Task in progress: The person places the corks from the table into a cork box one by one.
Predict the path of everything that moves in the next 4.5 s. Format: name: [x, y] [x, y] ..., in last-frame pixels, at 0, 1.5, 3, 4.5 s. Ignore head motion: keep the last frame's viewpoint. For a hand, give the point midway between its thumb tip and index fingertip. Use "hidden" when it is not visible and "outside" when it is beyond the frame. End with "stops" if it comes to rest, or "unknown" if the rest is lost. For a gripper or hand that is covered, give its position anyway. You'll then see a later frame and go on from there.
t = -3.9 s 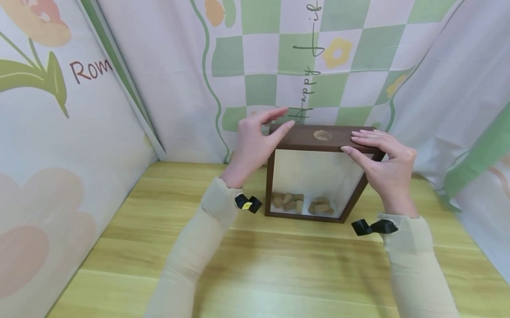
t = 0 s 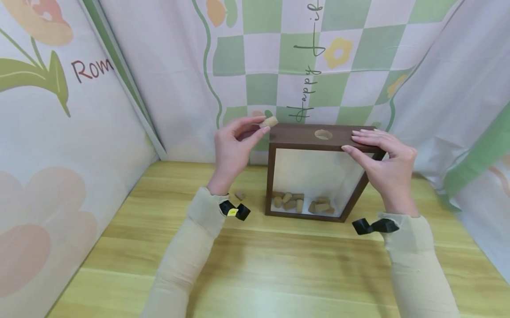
tan wine cork: [269, 123] [321, 124] hidden hidden
left hand: [276, 125] [330, 120] [262, 133] [252, 195]

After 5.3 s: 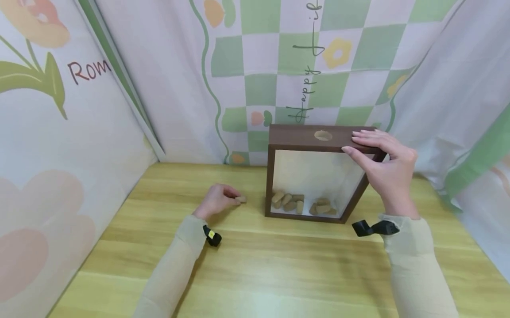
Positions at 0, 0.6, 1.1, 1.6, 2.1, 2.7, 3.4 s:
tan wine cork: [241, 200] [243, 186] [247, 138] [304, 129] [328, 129] hidden hidden
left hand: [252, 200] [251, 180] [253, 138] [308, 126] [335, 123] [332, 115] [267, 123]

